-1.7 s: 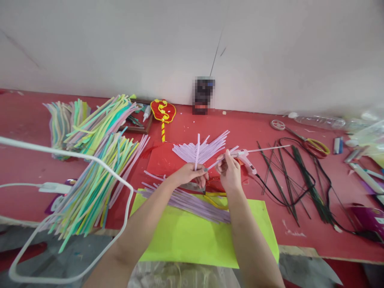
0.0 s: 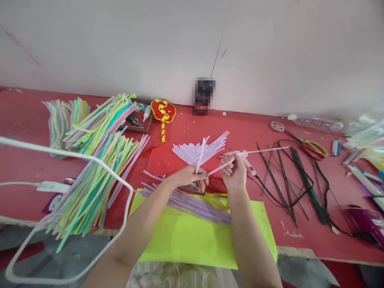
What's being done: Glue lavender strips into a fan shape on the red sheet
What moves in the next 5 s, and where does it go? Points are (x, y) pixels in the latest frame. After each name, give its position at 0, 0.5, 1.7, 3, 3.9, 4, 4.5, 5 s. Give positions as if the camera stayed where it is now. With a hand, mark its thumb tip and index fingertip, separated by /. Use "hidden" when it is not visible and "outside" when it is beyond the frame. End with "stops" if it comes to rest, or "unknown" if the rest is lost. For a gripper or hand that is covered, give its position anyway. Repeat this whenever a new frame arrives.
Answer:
lavender pipe cleaner: (203, 176) (202, 176) (200, 167) (201, 171) (202, 173) stops
left hand: (210, 177)/(206, 184) (210, 177)/(206, 184) (205, 167)/(203, 173) (209, 171)/(205, 177) (211, 173)/(206, 180) (211, 175)/(206, 181) stops
right hand: (235, 152)/(233, 163) (238, 150)/(232, 162) (239, 150)/(223, 149) (216, 156)/(212, 164) (214, 157)/(210, 165) (214, 158)/(210, 166) (212, 158)/(210, 166) (227, 152)/(221, 157)

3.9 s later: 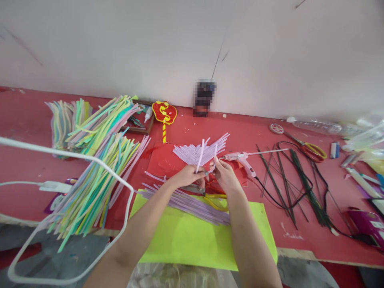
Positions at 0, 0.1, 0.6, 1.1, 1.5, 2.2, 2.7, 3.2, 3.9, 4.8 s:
lavender pipe cleaner: (203, 174) (203, 175) (204, 178) (203, 176) (205, 177) (208, 179) (204, 166) (206, 165) (206, 164) (209, 166)
left hand: (212, 174)/(206, 181) (212, 176)/(207, 182) (213, 180)/(207, 187) (212, 177)/(208, 184) (213, 180)/(208, 187) (211, 179)/(204, 181) (207, 164)/(202, 169) (207, 166)/(208, 173) (203, 168)/(202, 175) (206, 170)/(204, 178)
right hand: (215, 159)/(211, 166) (215, 159)/(211, 167) (213, 160)/(210, 167) (227, 154)/(222, 159) (231, 153)/(224, 155) (245, 152)/(237, 154) (213, 160)/(207, 159) (212, 161)/(213, 168) (211, 160)/(210, 165) (221, 155)/(213, 157)

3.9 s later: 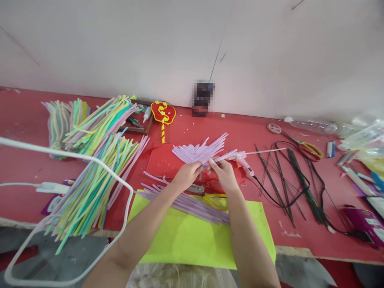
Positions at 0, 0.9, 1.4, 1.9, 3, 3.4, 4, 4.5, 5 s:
lavender pipe cleaner: (205, 164) (208, 166) (208, 168) (209, 168) (209, 167) (209, 167) (209, 168) (209, 169) (190, 150)
left hand: (202, 168)/(201, 175) (205, 170)/(203, 178) (206, 171)/(203, 179) (209, 171)/(204, 180) (206, 170)/(205, 177) (206, 169)/(204, 178) (208, 170)/(204, 179) (208, 170)/(204, 180) (190, 152)/(192, 159)
right hand: (209, 160)/(209, 164) (220, 155)/(212, 157) (226, 154)/(225, 166) (237, 151)/(224, 156) (216, 156)/(215, 163) (217, 156)/(216, 163) (218, 156)/(214, 157) (221, 155)/(218, 160) (249, 160)/(249, 158)

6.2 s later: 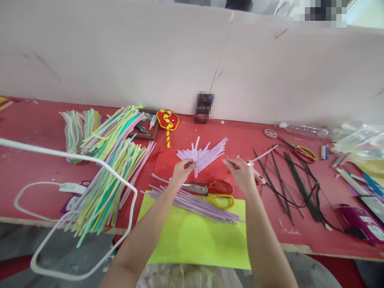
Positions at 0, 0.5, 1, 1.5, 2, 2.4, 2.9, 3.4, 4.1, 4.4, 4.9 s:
lavender pipe cleaner: (196, 162) (203, 168) (206, 168) (206, 169) (206, 169) (206, 167) (206, 167) (207, 168) (203, 165) (205, 167) (205, 168)
left hand: (195, 164)/(195, 163) (202, 172)/(203, 170) (206, 167)/(207, 176) (207, 171)/(207, 175) (207, 169)/(207, 176) (207, 169)/(207, 175) (207, 168)/(205, 174) (207, 169)/(206, 175) (203, 168)/(203, 173) (203, 171)/(204, 177) (205, 172)/(203, 181)
right hand: (225, 161)/(224, 163) (204, 166)/(204, 167) (217, 158)/(217, 165) (216, 159)/(215, 165) (211, 162)/(212, 165) (210, 162)/(212, 166) (212, 161)/(212, 165) (213, 161)/(211, 166) (207, 163)/(205, 165) (207, 162)/(204, 166) (207, 164)/(205, 169)

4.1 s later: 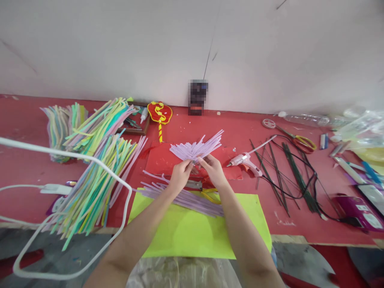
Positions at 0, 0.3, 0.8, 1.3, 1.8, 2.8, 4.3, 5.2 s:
lavender pipe cleaner: (195, 160) (197, 162) (198, 163) (200, 165) (201, 165) (195, 163) (197, 163) (198, 163)
left hand: (196, 163)/(196, 168) (196, 166)/(197, 173) (198, 167)/(196, 176) (199, 169)/(194, 178) (200, 170)/(195, 179) (190, 165)/(189, 172) (194, 167)/(194, 171) (194, 169)/(195, 173)
right hand: (199, 158)/(198, 160) (199, 157)/(197, 161) (199, 158)/(198, 164) (204, 154)/(201, 160) (211, 152)/(207, 156) (214, 151)/(210, 159) (207, 153)/(203, 156) (209, 153)/(206, 158)

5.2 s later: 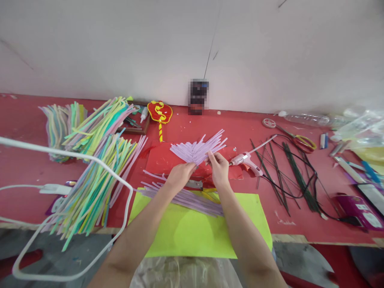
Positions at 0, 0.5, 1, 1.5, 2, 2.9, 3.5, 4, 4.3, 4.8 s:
lavender pipe cleaner: (199, 162) (198, 162) (193, 163) (194, 163) (191, 161) (192, 159) (191, 165) stops
left hand: (195, 168)/(195, 173) (195, 167)/(197, 169) (193, 160)/(190, 164) (194, 161)/(191, 162) (190, 157)/(186, 160) (188, 156)/(185, 157) (183, 160)/(181, 166) (181, 160)/(180, 161) (182, 162)/(181, 158) (188, 165)/(179, 151)
right hand: (210, 152)/(207, 157) (202, 156)/(199, 158) (204, 155)/(206, 154) (205, 154)/(207, 155) (207, 153)/(212, 151) (200, 158)/(196, 158) (198, 166)/(194, 166) stops

